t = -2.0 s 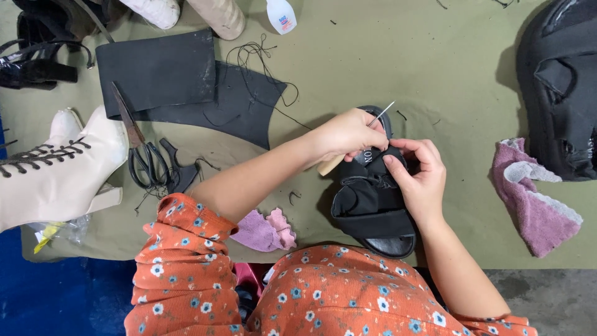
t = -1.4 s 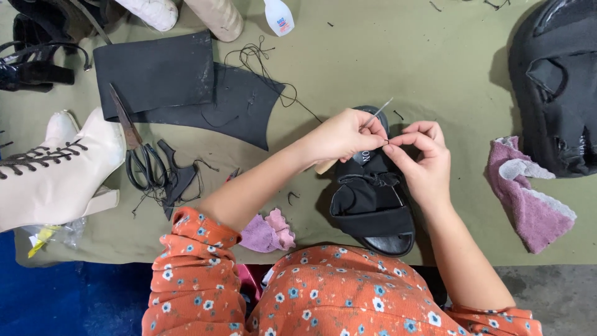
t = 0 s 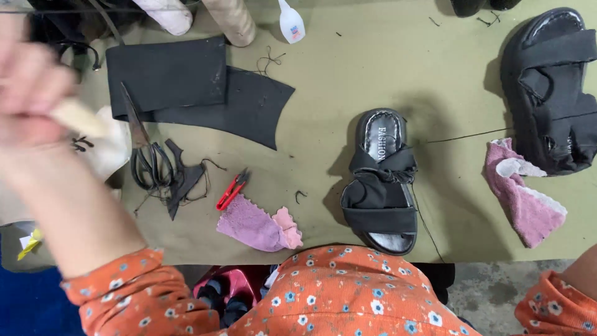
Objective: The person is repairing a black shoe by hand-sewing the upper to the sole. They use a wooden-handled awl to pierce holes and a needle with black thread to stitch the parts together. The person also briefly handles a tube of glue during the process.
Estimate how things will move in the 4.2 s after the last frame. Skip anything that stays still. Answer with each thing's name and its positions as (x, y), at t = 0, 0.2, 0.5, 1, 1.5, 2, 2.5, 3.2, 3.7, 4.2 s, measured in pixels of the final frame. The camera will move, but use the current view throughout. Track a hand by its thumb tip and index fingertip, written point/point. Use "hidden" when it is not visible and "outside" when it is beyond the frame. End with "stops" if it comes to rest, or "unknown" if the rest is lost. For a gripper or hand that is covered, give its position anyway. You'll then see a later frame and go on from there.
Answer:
black platform sandal: (382, 182) (382, 182) (382, 182) (382, 182) (382, 182) (382, 182) (391, 164) (398, 170) (398, 173) (378, 166)
wooden-handled awl: (58, 110) (35, 117) (65, 111) (339, 145) (366, 130) (390, 123) (384, 171) (398, 203) (403, 210) (383, 193)
long black thread: (457, 138) (431, 231) (430, 224) (279, 140) (447, 165) (436, 149) (447, 167) (344, 123) (346, 115) (338, 116)
left hand: outside outside/(4, 57) (69, 112)/(52, 86) (358, 144)/(355, 110) (401, 115)/(420, 120) (431, 107)/(419, 124) (413, 180)/(407, 187) (427, 214)/(423, 222) (425, 215)/(420, 221) (405, 195)/(401, 203)

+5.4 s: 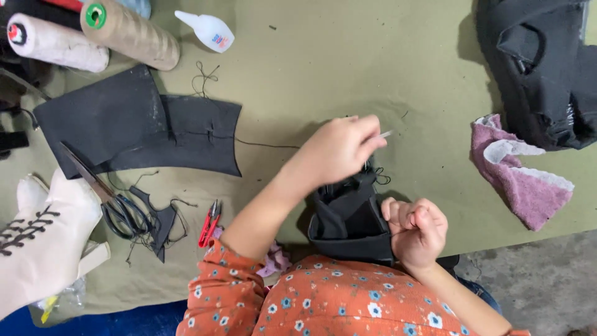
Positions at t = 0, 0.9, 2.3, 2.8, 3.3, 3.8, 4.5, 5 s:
black platform sandal: (348, 201) (352, 212) (336, 206) (341, 208) (339, 207) (335, 208) (340, 222) (335, 226)
wooden-handled awl: (350, 149) (348, 163) (283, 201) (283, 199) (287, 200) (248, 210) (272, 208) (271, 208)
long black thread: (275, 146) (280, 154) (258, 146) (258, 146) (258, 144) stops
left hand: (381, 140)/(370, 144) (374, 151)/(357, 159) (287, 188)/(287, 200) (290, 182)/(290, 195) (308, 189)/(307, 200) (255, 170)/(249, 146) (294, 205)/(294, 154) (293, 204)/(292, 153)
right hand: (423, 213)/(414, 228) (488, 310)/(475, 326) (347, 216)/(363, 161) (363, 169)/(362, 182) (364, 155)/(358, 168) (348, 177)/(349, 156) (334, 250)/(350, 225) (330, 249)/(344, 228)

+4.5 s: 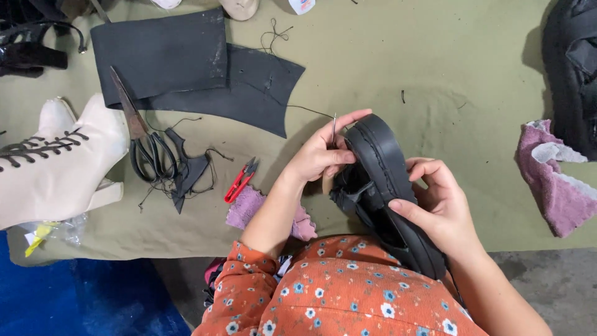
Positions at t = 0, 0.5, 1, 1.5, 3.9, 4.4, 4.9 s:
black platform sandal: (387, 191) (381, 195) (381, 164) (386, 173) stops
wooden-handled awl: (330, 161) (327, 163) (318, 154) (267, 134) (311, 189) (297, 159) (305, 154)
long black thread: (311, 110) (311, 110) (311, 110) (317, 110) (328, 115) stops
left hand: (356, 160)/(364, 112) (352, 160)/(361, 113) (336, 126)/(340, 100) (254, 98)/(257, 81) (344, 162)/(345, 137) (308, 138)/(308, 120) (317, 140)/(325, 127)
right hand: (391, 207)/(413, 185) (386, 205)/(405, 186) (404, 145)/(407, 137) (412, 145)/(405, 151) unknown

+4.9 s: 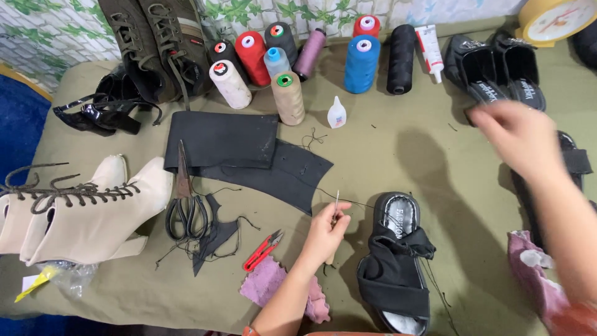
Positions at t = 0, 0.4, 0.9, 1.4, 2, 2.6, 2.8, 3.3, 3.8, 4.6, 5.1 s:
wooden-handled awl: (333, 227) (338, 221) (340, 219) (340, 222) (340, 223) (340, 222) (341, 224) (336, 221) (372, 246) (398, 281) (340, 207)
red and white glue tube: (429, 51) (430, 44) (451, 53) (417, 78) (430, 81) (438, 78) (443, 69) (450, 92) stops
left hand: (346, 216)/(351, 208) (351, 214)/(355, 207) (352, 213)/(356, 206) (352, 216)/(357, 208) (352, 216)/(357, 209) (353, 216)/(357, 209) (353, 216)/(357, 210) (341, 209)/(349, 199) (413, 250)/(401, 215) (397, 283)/(405, 280) (348, 219)/(346, 184)
right hand: (483, 121)/(487, 133) (426, 71)/(441, 50) (449, 99)/(440, 78) (421, 97)/(409, 98) (413, 99)/(414, 100) (449, 87)/(422, 100) (443, 78)/(441, 79) (429, 218)/(432, 194) (453, 247)/(480, 214) (436, 281)/(411, 236) (426, 278)/(413, 271)

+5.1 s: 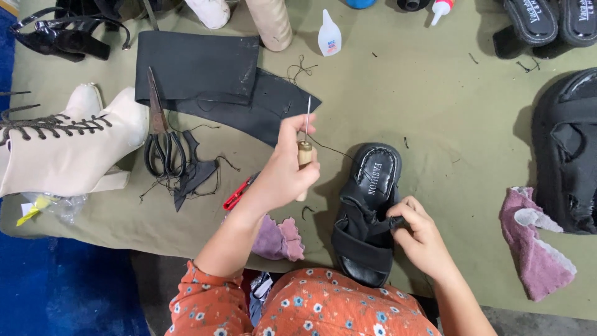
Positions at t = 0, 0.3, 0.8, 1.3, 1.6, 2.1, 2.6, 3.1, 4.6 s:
wooden-handled awl: (305, 154) (337, 167) (337, 199) (354, 197) (353, 197) (356, 197) stops
left hand: (314, 167)/(314, 127) (349, 176)/(362, 142) (321, 213)/(345, 194) (351, 206)/(337, 203) (349, 205)/(335, 204) (348, 200)/(339, 202) (349, 196)/(338, 201) (349, 196)/(338, 203) (349, 197)/(339, 195)
right hand: (397, 230)/(385, 222) (384, 245)/(380, 224) (377, 233)/(385, 219) (373, 229)/(384, 218) stops

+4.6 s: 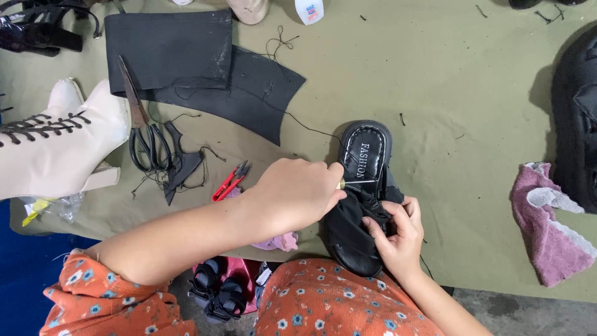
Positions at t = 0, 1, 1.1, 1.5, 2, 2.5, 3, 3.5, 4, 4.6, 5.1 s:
left hand: (332, 191)/(322, 189) (341, 192)/(322, 192) (341, 192)/(322, 193) (342, 193)/(322, 194) (335, 194)/(332, 184) (331, 193)/(332, 182) (334, 192)/(333, 182) (340, 190)/(335, 189) (342, 190)/(330, 188) (329, 189)/(325, 193) (344, 196)/(328, 195)
right hand: (367, 218)/(379, 208) (372, 217)/(373, 204) (372, 216)/(373, 205) (371, 217)/(380, 206) (372, 217)/(378, 205) (372, 217)/(379, 205) (371, 216)/(379, 206) (372, 217)/(379, 205) (371, 217)/(379, 205) (372, 218)/(383, 207) (367, 238)/(379, 206)

